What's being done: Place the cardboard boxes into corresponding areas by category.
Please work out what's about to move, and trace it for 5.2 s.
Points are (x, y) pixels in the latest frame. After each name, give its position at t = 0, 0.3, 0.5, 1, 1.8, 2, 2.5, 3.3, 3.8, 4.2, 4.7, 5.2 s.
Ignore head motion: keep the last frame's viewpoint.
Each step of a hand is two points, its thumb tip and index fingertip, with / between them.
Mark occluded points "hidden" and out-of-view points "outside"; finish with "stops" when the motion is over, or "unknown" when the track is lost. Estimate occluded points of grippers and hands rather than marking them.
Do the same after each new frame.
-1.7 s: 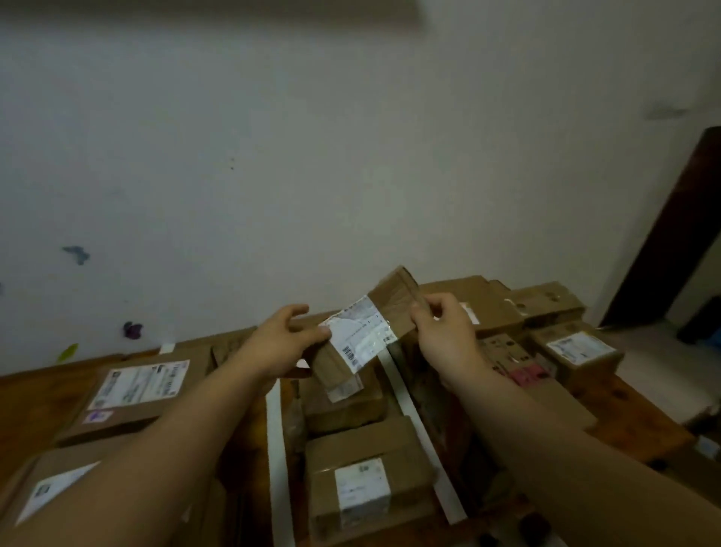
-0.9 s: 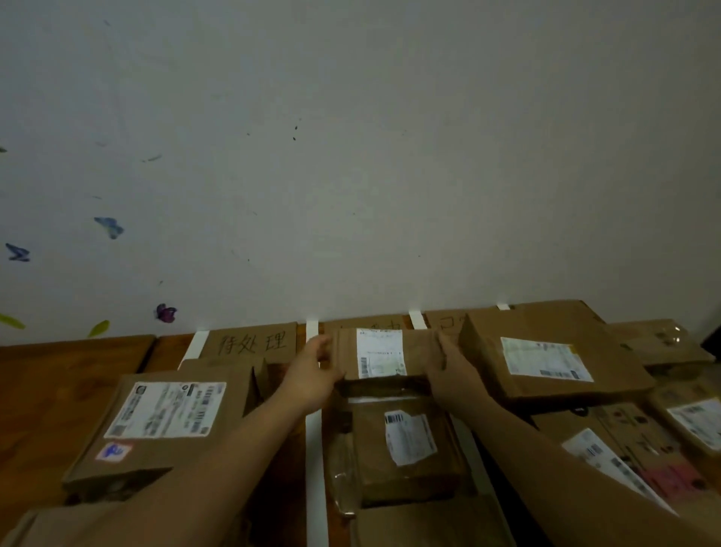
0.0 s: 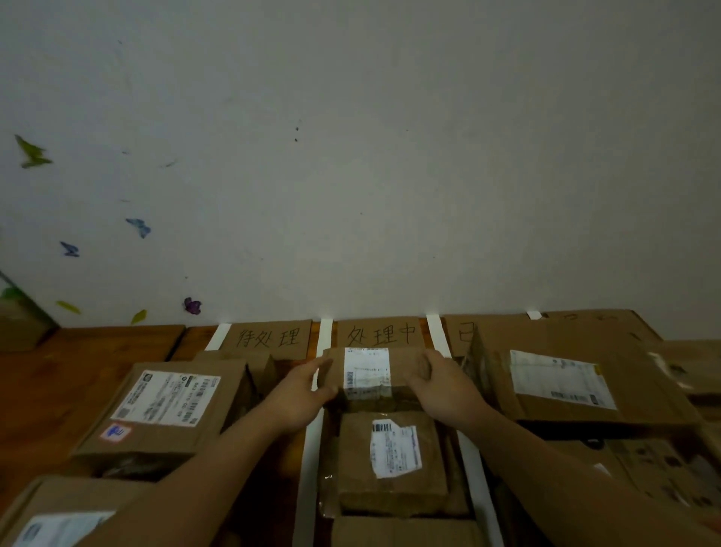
left hand: (336, 383)/(332, 352) (251, 369)/(239, 329) (80, 421)/(70, 362) outside outside outside outside outside outside unknown
right hand: (405, 369)/(411, 349) (335, 355)/(350, 330) (191, 386)/(222, 346) outside outside outside outside outside outside unknown

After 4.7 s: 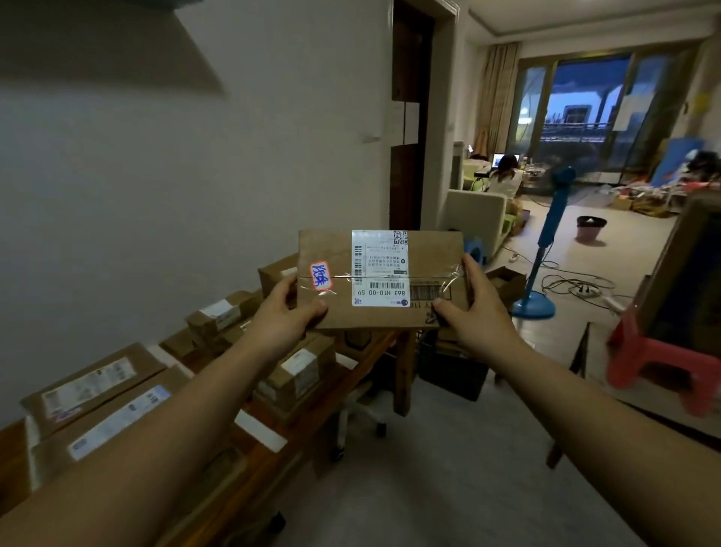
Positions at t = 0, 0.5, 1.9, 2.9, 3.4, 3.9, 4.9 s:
cardboard box with white label and red-bordered sticker: (381, 280) (419, 233) (293, 337) hidden hidden hidden hidden
left hand: (324, 297)/(304, 268) (385, 250)/(362, 225) (281, 351)/(258, 340) outside unknown
right hand: (432, 299)/(463, 246) (456, 243)/(474, 208) (318, 310)/(311, 305) outside outside outside outside

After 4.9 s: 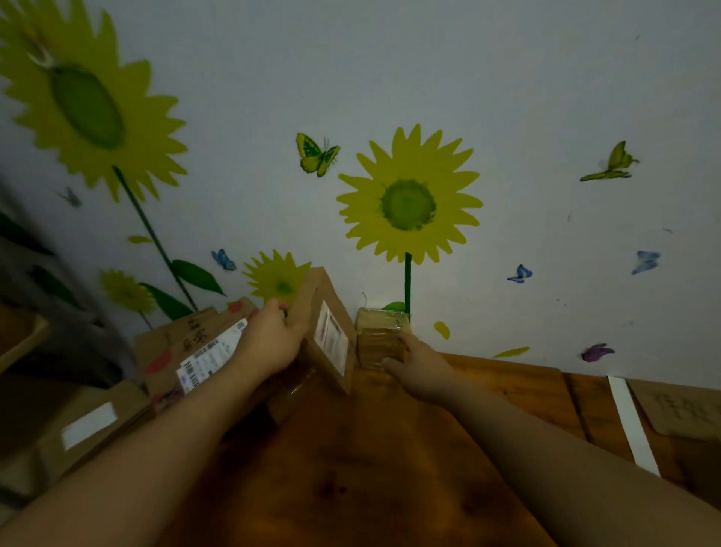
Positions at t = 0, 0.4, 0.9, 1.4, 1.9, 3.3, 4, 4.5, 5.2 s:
flat cardboard box with white label and blue handwriting: (324, 329) (390, 330) (529, 318) outside hidden outside outside outside outside
left hand: (305, 314)/(293, 307) (332, 360)/(326, 341) (446, 378)/(431, 329) outside/(707, 489) unknown
right hand: (378, 357)/(387, 333) (444, 371)/(460, 328) (681, 386)/outside outside unknown

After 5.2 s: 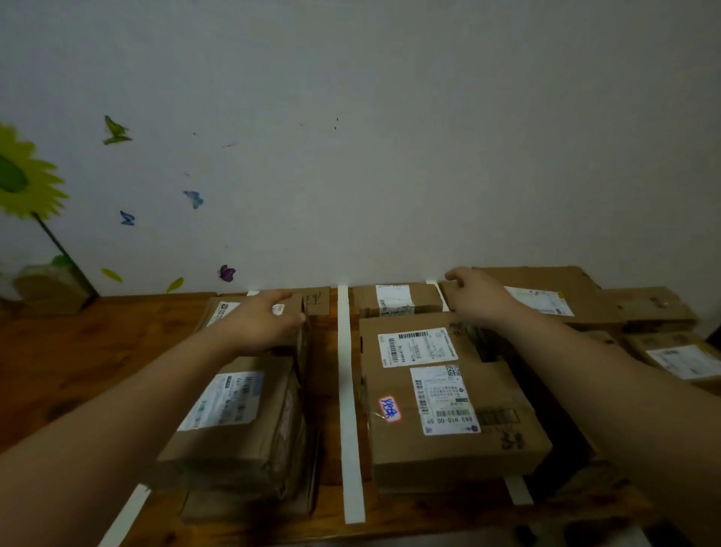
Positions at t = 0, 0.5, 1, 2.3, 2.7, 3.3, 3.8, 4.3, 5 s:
left hand: (304, 310)/(297, 287) (360, 313)/(351, 293) outside outside outside outside outside outside outside
right hand: (453, 287)/(445, 272) (486, 316)/(484, 305) (171, 307)/(190, 286) outside outside outside outside outside unknown

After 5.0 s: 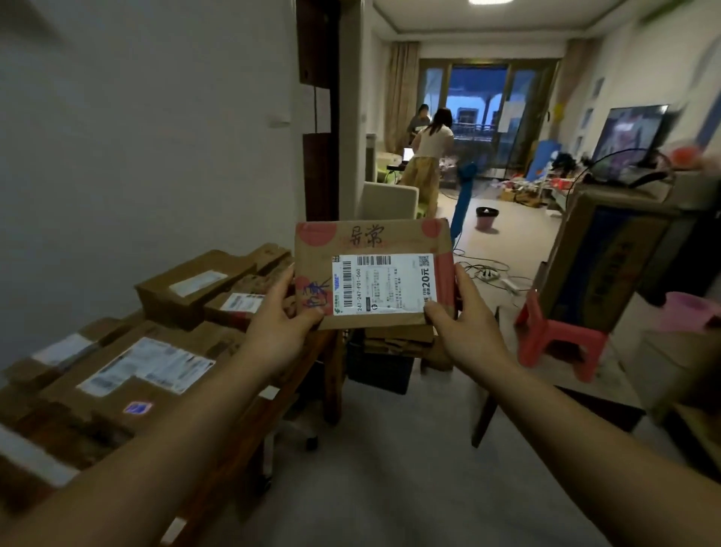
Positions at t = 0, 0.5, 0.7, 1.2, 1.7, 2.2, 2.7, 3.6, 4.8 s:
cardboard box with red dots: (374, 273) (414, 225) (415, 224) (352, 240) (346, 262) (342, 260) (357, 252) hidden hidden
left hand: (323, 301)/(300, 256) (385, 246)/(372, 223) (391, 244)/(379, 228) (336, 262)/(320, 255) (343, 281)/(322, 279) (339, 275)/(319, 275) (323, 261)/(293, 256) unknown
right hand: (426, 297)/(439, 253) (444, 237)/(451, 215) (439, 231)/(441, 214) (368, 243)/(364, 234) (355, 264)/(343, 257) (346, 263)/(334, 258) (322, 242)/(304, 240) outside unknown

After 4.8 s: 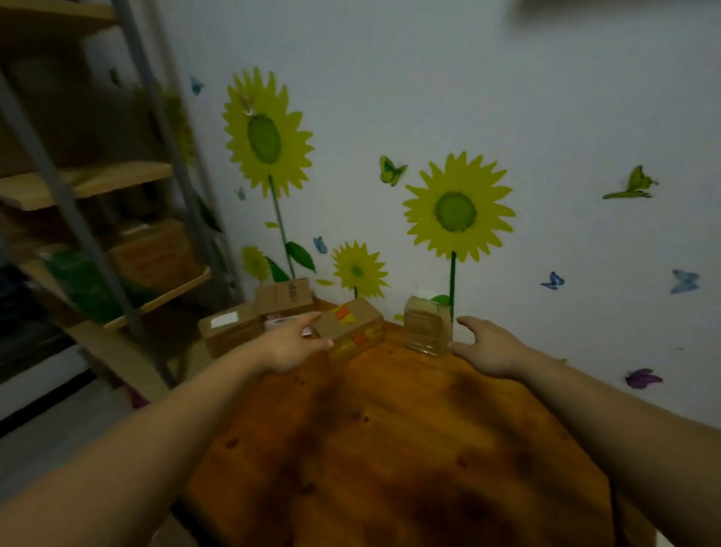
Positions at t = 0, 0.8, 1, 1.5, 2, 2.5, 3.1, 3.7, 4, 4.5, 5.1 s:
small square tape-wrapped cardboard box: (428, 325) (426, 323) (423, 326) (424, 299) (460, 236) outside hidden outside outside outside outside
left hand: (336, 336)/(321, 306) (416, 307)/(414, 308) (410, 308)/(410, 306) (402, 300)/(403, 288) (421, 253)/(417, 214) (694, 440)/(702, 372) unknown
right hand: (442, 340)/(457, 315) (429, 307)/(445, 310) (423, 307)/(448, 315) (437, 303)/(445, 297) (469, 267)/(490, 229) outside unknown

